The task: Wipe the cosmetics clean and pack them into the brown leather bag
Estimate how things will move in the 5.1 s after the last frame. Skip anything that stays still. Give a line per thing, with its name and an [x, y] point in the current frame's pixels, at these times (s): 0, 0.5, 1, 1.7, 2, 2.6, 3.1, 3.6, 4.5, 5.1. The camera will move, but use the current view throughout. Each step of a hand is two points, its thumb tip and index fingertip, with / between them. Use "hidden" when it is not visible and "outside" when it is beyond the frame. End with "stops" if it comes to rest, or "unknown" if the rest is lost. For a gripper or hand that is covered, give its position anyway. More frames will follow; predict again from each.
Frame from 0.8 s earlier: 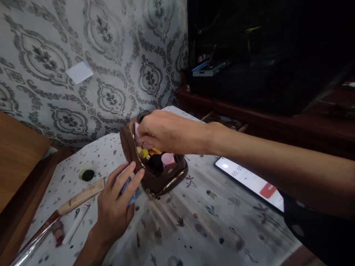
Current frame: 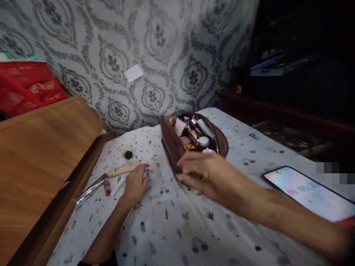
blue cleaning cloth: [145, 174] [126, 156] [146, 192] [155, 194] [146, 189] [153, 196] [155, 199] [158, 198] [145, 195] [147, 192]
round jar with dark green lid: [128, 155] [128, 155] [155, 180] [159, 185] [155, 183] [156, 179] [157, 183] [159, 181] [152, 188] [153, 184]
left hand: [145, 172]/[149, 167] [128, 157]/[125, 151] [149, 175]/[150, 171] [160, 175]/[159, 177] [147, 170]/[152, 171] [153, 179]/[154, 169] [159, 183]/[156, 175] [160, 183]/[159, 174] [140, 172]/[148, 181] [140, 173]/[147, 176]
right hand: [178, 172]/[187, 184] [150, 189]/[147, 188] [152, 193]/[150, 171] [154, 198]/[152, 180] [149, 196]/[150, 178] [150, 189]/[155, 179] [153, 194]/[157, 186] [156, 189]/[155, 180] [149, 200]/[149, 182] [149, 198]/[154, 179]

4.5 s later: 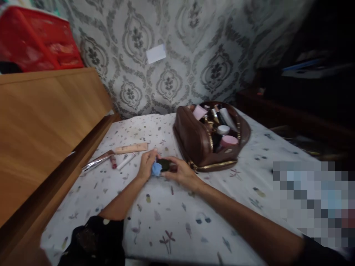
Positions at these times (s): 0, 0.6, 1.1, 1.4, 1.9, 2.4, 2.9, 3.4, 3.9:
blue cleaning cloth: [156, 169] [158, 167] [163, 167] [163, 168] [156, 162] [163, 162] [162, 164] [158, 165] [159, 162]
round jar with dark green lid: [164, 165] [165, 161] [169, 160] [168, 161] [166, 163] [168, 156] [166, 160] [164, 164] [166, 156]
left hand: [155, 147]/[159, 159] [156, 148]/[159, 154] [166, 156]/[165, 149] [166, 155]/[165, 159] [161, 148]/[157, 156] [167, 157]/[164, 149] [165, 159]/[164, 153] [161, 160]/[160, 154] [166, 161]/[161, 149]
right hand: [160, 174]/[160, 159] [161, 171]/[165, 158] [165, 168]/[163, 157] [161, 169]/[161, 155] [162, 172]/[165, 160] [169, 158]/[166, 150] [165, 155]/[161, 156] [163, 159]/[160, 158] [176, 159]/[171, 157]

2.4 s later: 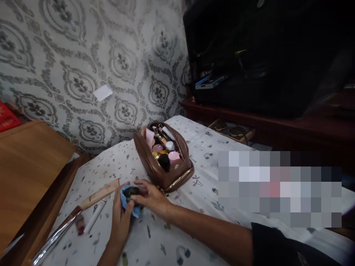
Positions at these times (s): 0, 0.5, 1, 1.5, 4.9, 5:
round jar with dark green lid: [131, 193] [134, 196] [132, 202] [130, 194] [155, 139] [154, 141]
left hand: [130, 196]/[129, 185] [131, 196]/[131, 188] [127, 200]/[128, 191] [132, 200]/[126, 185] [148, 155]/[147, 154] [145, 153]/[145, 151]
right hand: [129, 198]/[131, 184] [128, 194]/[128, 193] [126, 199]/[127, 196] [131, 199]/[136, 192] [160, 144]/[156, 140] [161, 146]/[156, 143]

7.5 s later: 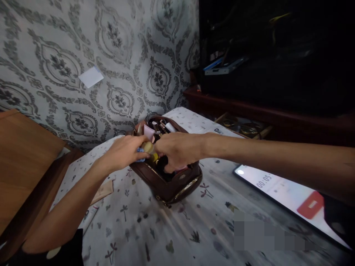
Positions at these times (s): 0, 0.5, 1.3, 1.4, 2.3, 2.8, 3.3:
blue cleaning cloth: [141, 154] [131, 156] [131, 155] [131, 155] [135, 161] [138, 157] [141, 152]
small bottle with pale yellow cap: [148, 148] [139, 140] [140, 139] [140, 139] [142, 144] [146, 138] [145, 133]
left hand: [149, 153]/[147, 145] [143, 145]/[138, 145] [143, 144]/[139, 143] [143, 144]/[139, 143] [144, 148]/[138, 145] [149, 141]/[144, 140] [148, 136]/[141, 137]
right hand: [167, 170]/[164, 162] [153, 160]/[152, 152] [144, 157]/[143, 150] [146, 156]/[145, 150] [159, 151]/[160, 149] [158, 146]/[157, 145] [156, 147]/[156, 146]

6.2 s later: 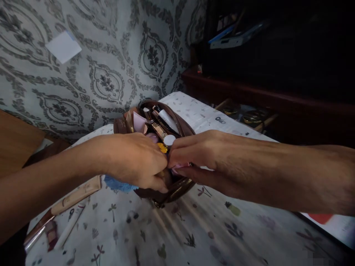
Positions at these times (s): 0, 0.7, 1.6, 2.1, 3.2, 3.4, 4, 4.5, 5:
blue cleaning cloth: [119, 184] [128, 185] [130, 165] [89, 215] [72, 203] [73, 206] [77, 214] [78, 222] [81, 230]
slim white tube: [70, 225] [70, 225] [70, 225] hidden hidden hidden [81, 238] [83, 235] [79, 238]
left hand: [167, 186]/[156, 180] [161, 182]/[159, 174] [154, 144]/[157, 143] [88, 175]/[97, 180] [71, 209]/[77, 204] unknown
right hand: [173, 168]/[187, 185] [174, 173]/[183, 188] [178, 172]/[180, 179] unknown

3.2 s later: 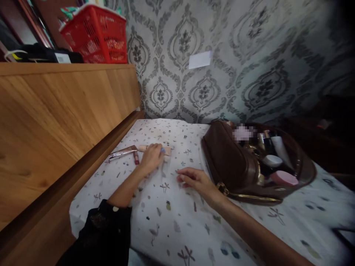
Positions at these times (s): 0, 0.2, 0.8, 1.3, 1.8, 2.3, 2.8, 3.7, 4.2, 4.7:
blue cleaning cloth: [163, 151] [164, 152] [169, 158] [168, 163] [169, 168] [166, 169] [169, 171] [169, 174] [171, 181] [171, 171]
slim white tube: hidden hidden [171, 171] [172, 170] [173, 170] [175, 173] [174, 174] [178, 170] [179, 179] [185, 171]
right hand: [179, 177]/[177, 175] [175, 173]/[174, 172] [173, 179]/[174, 171] [172, 178]/[175, 174] [176, 175]/[176, 174] [175, 176]/[179, 174] [176, 175]/[176, 174] [175, 178]/[182, 176] [181, 171]/[182, 170] [186, 169]/[188, 166]

